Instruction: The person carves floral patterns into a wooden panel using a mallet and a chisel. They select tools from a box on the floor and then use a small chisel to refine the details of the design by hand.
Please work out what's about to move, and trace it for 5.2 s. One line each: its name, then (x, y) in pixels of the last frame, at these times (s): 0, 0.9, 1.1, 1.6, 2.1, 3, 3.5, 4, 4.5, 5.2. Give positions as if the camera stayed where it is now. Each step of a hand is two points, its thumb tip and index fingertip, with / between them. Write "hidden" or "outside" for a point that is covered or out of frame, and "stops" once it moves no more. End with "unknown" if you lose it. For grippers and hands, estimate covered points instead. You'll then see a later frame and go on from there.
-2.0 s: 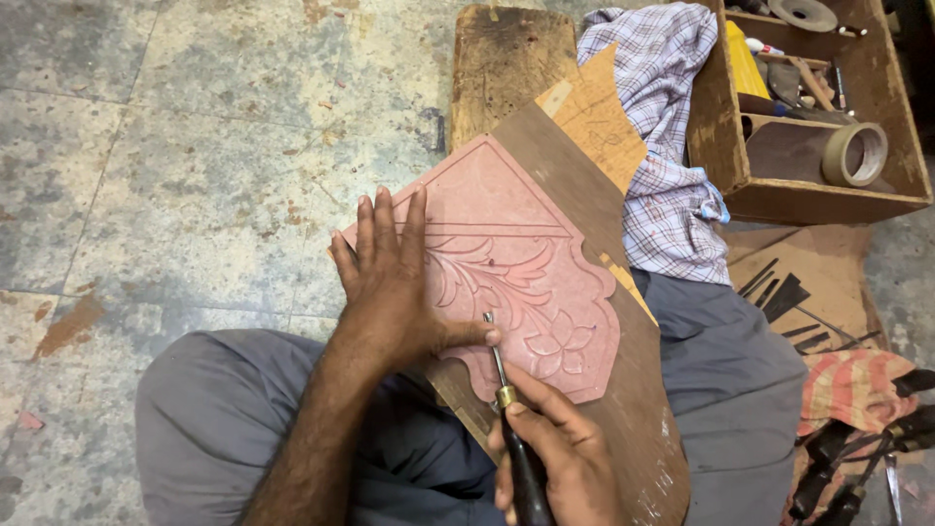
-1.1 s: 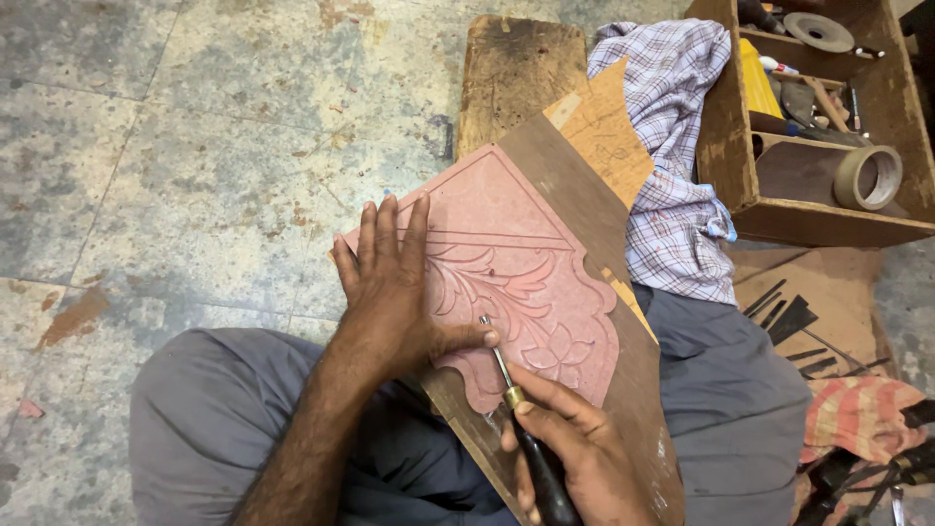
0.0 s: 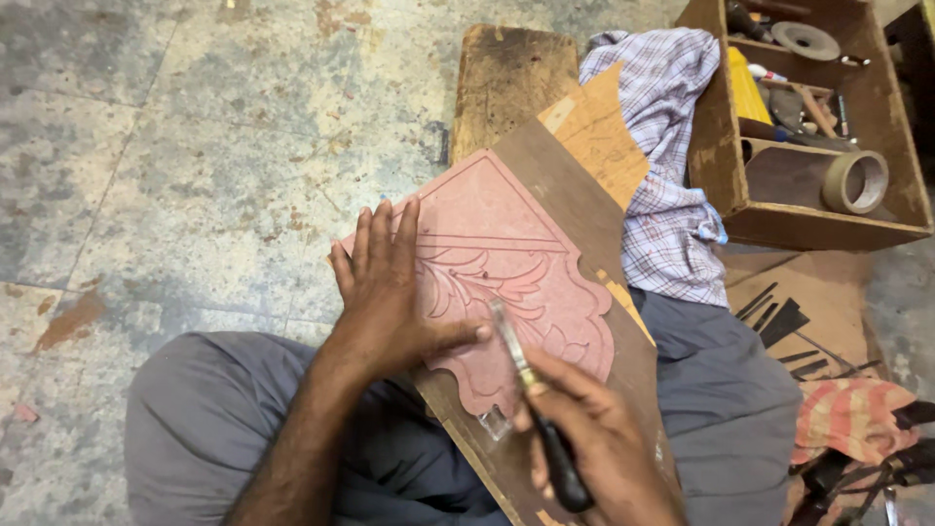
small chisel with black handle: (538, 409) (522, 410) (523, 404) (522, 399) (523, 399) (513, 410) (511, 407) (519, 399) (529, 382) (512, 415)
left hand: (483, 340)/(408, 196) (488, 343)/(408, 195) (485, 340)/(407, 196) (484, 334)/(406, 196) (484, 338)/(410, 193) (456, 280)/(399, 188) (481, 347)/(406, 199) (480, 340)/(402, 204) (478, 331)/(396, 202) (441, 291)/(403, 220)
right hand: (541, 397)/(519, 355) (513, 382)/(494, 347) (514, 373)/(490, 343) (509, 368)/(486, 337) (512, 370)/(486, 338) (512, 388)/(491, 348) (510, 379)/(487, 346) (512, 370)/(483, 341) (516, 349)/(489, 338) (511, 383)/(493, 350)

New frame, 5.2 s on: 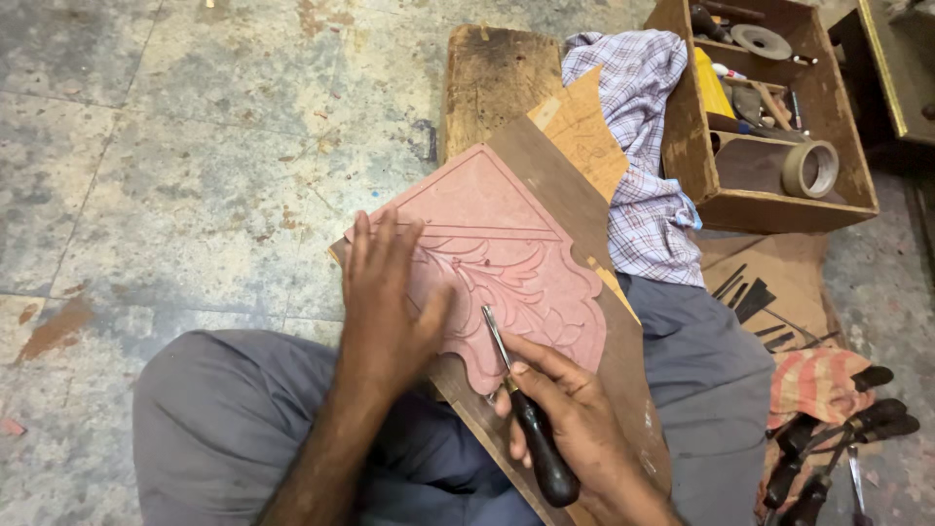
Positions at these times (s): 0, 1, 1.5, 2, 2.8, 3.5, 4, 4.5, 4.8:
small chisel with black handle: (522, 403) (521, 402) (525, 396) (527, 390) (630, 318) (606, 367) (582, 379) (539, 390) (526, 381)
brown plywood backing board: (548, 300) (548, 300) (548, 300) (548, 300) (536, 304) (517, 313) (514, 313) (530, 315) (528, 317)
left hand: (450, 287)/(413, 219) (500, 334)/(423, 233) (497, 330)/(421, 233) (494, 327)/(420, 231) (491, 340)/(477, 307) (481, 335)/(473, 305) (483, 368)/(473, 308) (453, 273)/(398, 216) (485, 306)/(419, 230)
right hand: (520, 372)/(499, 343) (517, 369)/(497, 346) (521, 363)/(498, 346) (520, 356)/(494, 342) (618, 303)/(616, 274) (607, 352)/(607, 328) (574, 367)/(566, 344) (526, 374)/(515, 345) (513, 371)/(501, 323)

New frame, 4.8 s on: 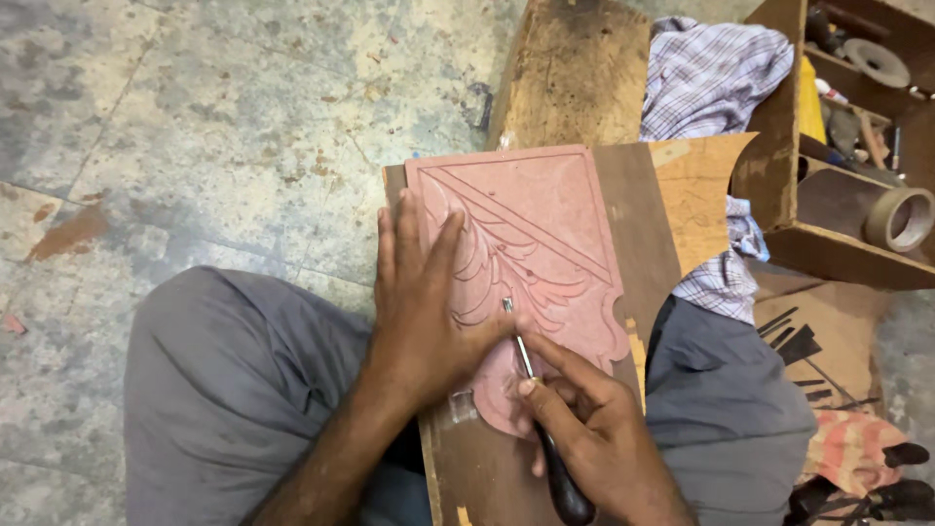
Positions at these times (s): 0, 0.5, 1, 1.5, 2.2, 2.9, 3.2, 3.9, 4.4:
small chisel with black handle: (539, 411) (548, 412) (552, 412) (541, 419) (600, 441) (634, 454) (583, 461) (574, 429) (577, 427)
left hand: (508, 317)/(446, 217) (528, 342)/(441, 208) (527, 338)/(443, 207) (532, 336)/(449, 220) (501, 310)/(451, 225) (559, 375)/(532, 285) (451, 286)/(396, 213) (526, 350)/(442, 222) (527, 348)/(442, 222)
right hand: (527, 398)/(521, 337) (537, 400)/(518, 349) (543, 395)/(524, 351) (532, 396)/(516, 353) (596, 423)/(588, 376) (630, 437)/(619, 404) (575, 433)/(561, 396) (557, 397)/(533, 356) (557, 394)/(532, 352)

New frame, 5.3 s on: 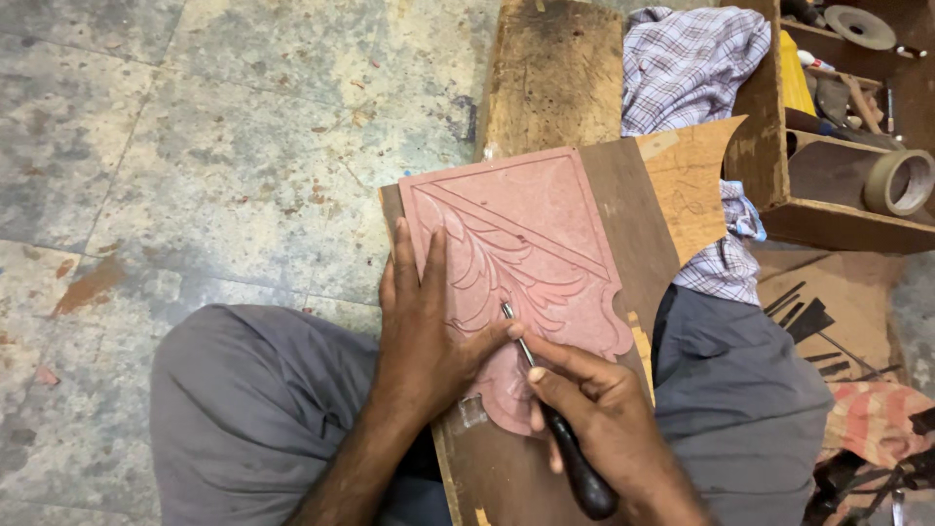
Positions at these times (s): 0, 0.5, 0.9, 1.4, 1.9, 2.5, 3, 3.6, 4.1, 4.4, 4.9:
small chisel with black handle: (551, 409) (537, 405) (566, 404) (568, 417) (567, 412) (568, 411) (571, 414) (565, 413) (569, 413) (570, 410) (553, 407)
right hand: (536, 382)/(519, 343) (521, 376)/(512, 339) (557, 374)/(546, 332) (553, 386)/(528, 354) (550, 377)/(523, 347) (548, 374)/(522, 346) (551, 376)/(523, 346) (547, 379)/(521, 349) (546, 374)/(526, 349) (545, 369)/(520, 340) (536, 373)/(514, 341)

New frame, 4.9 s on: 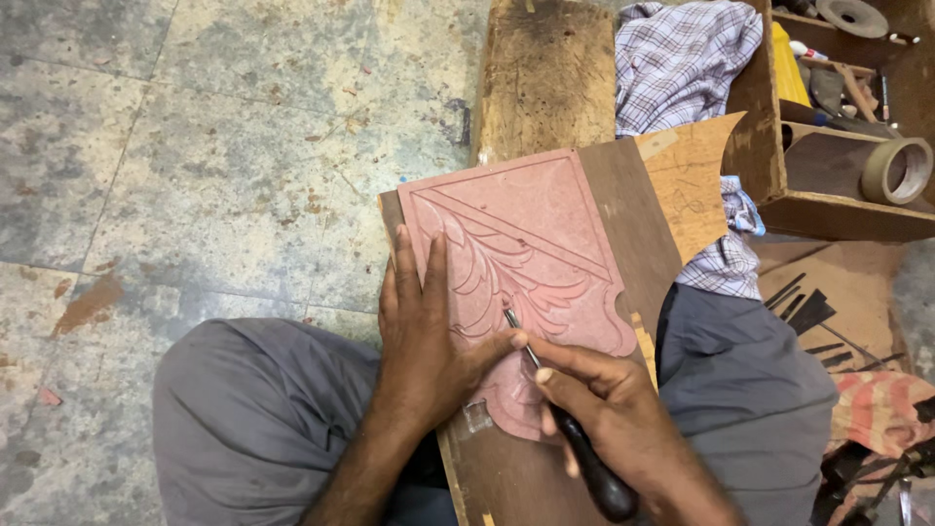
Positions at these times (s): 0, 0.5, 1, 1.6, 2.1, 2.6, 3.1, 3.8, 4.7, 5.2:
small chisel with black handle: (561, 413) (543, 415) (549, 412) (532, 405) (562, 422) (581, 416) (563, 414) (551, 405) (548, 407) (556, 400)
left hand: (521, 344)/(433, 237) (518, 339)/(437, 237) (517, 338)/(435, 240) (514, 331)/(435, 236) (472, 281)/(431, 229) (524, 349)/(432, 224) (522, 346)/(437, 229) (516, 332)/(436, 226) stops
right hand: (543, 379)/(519, 346) (528, 385)/(516, 344) (533, 379)/(516, 341) (519, 376)/(509, 336) (547, 397)/(529, 346) (553, 375)/(524, 345) (545, 380)/(518, 346) (537, 374)/(514, 337) (533, 370)/(510, 343) (540, 366)/(518, 334)

